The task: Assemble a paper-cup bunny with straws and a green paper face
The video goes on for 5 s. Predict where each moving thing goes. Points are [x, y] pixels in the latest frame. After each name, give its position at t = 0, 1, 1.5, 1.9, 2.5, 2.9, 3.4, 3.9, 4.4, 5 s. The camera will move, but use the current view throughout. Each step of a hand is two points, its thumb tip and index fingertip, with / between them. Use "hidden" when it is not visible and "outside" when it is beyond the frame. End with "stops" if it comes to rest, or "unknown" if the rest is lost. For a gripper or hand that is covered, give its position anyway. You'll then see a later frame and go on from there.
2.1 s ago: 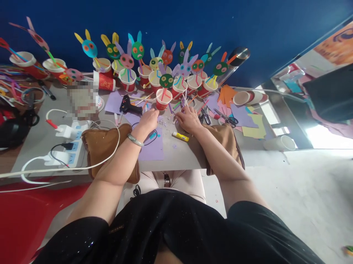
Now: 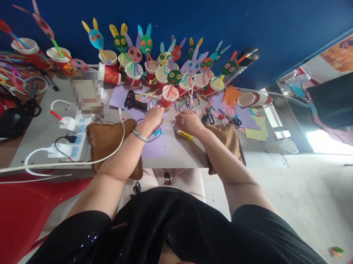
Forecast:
yellow glue stick: [185, 135] [185, 135] [185, 135] [185, 135] [185, 135] [185, 135] [185, 135] [185, 135] [185, 135] [209, 141]
right hand: [177, 122]/[174, 119] [169, 120]/[169, 122] [234, 140]/[237, 144] [258, 166]/[261, 161] [169, 120]/[169, 121] [169, 120]/[166, 122] [174, 119]/[172, 121] unknown

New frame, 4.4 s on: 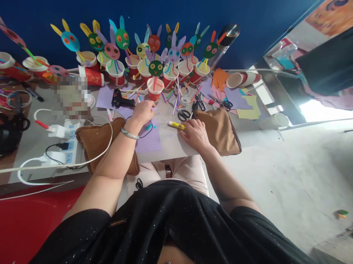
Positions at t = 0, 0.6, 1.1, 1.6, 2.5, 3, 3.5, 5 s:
yellow glue stick: [176, 125] [200, 127] [180, 123] [177, 122] [181, 115] [173, 131] [179, 105] [181, 106]
left hand: [150, 110]/[154, 107] [152, 110]/[155, 109] [158, 117]/[162, 116] [161, 110]/[164, 110] [165, 110]/[164, 113] [162, 107]/[162, 109] [166, 108]/[165, 110] [168, 108]/[167, 109]
right hand: [180, 131]/[178, 126] [194, 128]/[199, 126] [174, 125]/[174, 125] [174, 124]/[174, 123] [172, 117]/[169, 113] [172, 132]/[165, 122] [165, 105]/[169, 112] [170, 101]/[172, 109]

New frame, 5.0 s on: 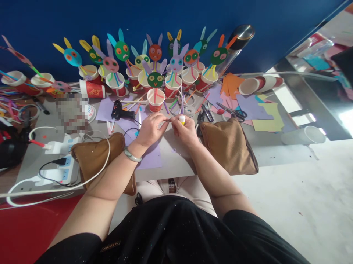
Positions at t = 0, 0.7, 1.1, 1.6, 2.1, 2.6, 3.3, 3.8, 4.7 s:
yellow glue stick: [182, 120] [179, 121] [194, 114] [188, 121] [179, 128] [180, 127] [175, 147] [180, 138] [175, 129]
small purple paper cutout: [175, 150] [175, 150] [175, 150] [175, 150] [175, 150] [175, 150] [170, 150] [171, 139] [165, 128]
left hand: [168, 121]/[168, 122] [167, 122]/[165, 126] [172, 139]/[178, 140] [168, 145]/[175, 139] [165, 135]/[165, 136] [165, 143]/[168, 140] [167, 141]/[169, 137] [166, 135]/[165, 132] [156, 128]/[156, 130]
right hand: [169, 116]/[173, 123] [166, 121]/[170, 125] [183, 113]/[185, 117] [180, 123]/[183, 126] [174, 133]/[176, 134] [177, 132]/[177, 133] [170, 150]/[173, 151] [174, 143]/[174, 145] [169, 131]/[167, 121]

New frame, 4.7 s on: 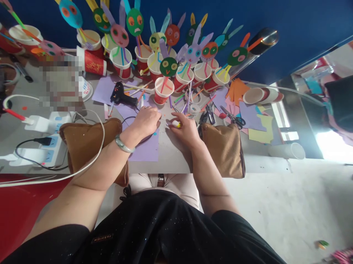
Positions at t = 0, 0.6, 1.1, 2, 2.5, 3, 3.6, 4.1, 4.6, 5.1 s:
yellow glue stick: [176, 125] [183, 119] [180, 121] [185, 115] [175, 119] [176, 122] [175, 121] [175, 120] [177, 120] [179, 119]
left hand: [158, 121]/[157, 122] [162, 132]/[161, 131] stops
right hand: [170, 125]/[170, 114] [178, 120]/[180, 119] [175, 123]/[175, 121] [177, 116]/[178, 114] [170, 120]/[171, 118] [170, 124]/[171, 122] [170, 123]/[171, 121] [170, 123]/[171, 121] [171, 122]/[173, 120] [173, 121]/[174, 120]

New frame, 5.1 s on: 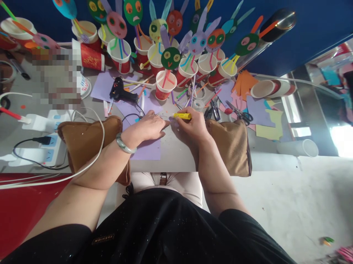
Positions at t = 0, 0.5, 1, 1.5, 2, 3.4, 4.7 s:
yellow glue stick: [182, 116] [180, 118] [186, 114] [177, 118] [178, 118] [187, 121] [184, 122]
left hand: [163, 131]/[164, 128] [163, 131]/[164, 129] [163, 130]/[164, 129] [162, 130]/[164, 128] [162, 131]/[164, 128] [168, 136]/[169, 131] [168, 138]/[169, 131]
right hand: [175, 118]/[176, 117] [176, 120]/[176, 119] [180, 116]/[181, 115] [172, 121]/[173, 119] [174, 121]/[174, 118] [182, 124]/[183, 123] [178, 125]/[181, 124]

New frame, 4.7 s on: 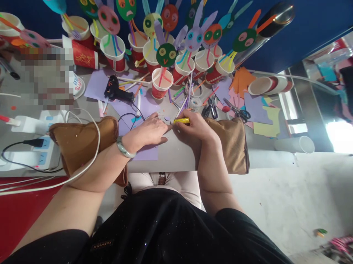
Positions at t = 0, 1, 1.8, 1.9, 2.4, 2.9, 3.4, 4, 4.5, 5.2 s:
right hand: [175, 123]/[178, 123] [177, 121]/[180, 121] [177, 121]/[180, 122] [177, 120]/[180, 122] [178, 122]/[181, 123] [179, 123]/[182, 123] [178, 122]/[182, 122] [177, 122]/[180, 122] [180, 123]/[184, 123] [180, 120]/[184, 120]

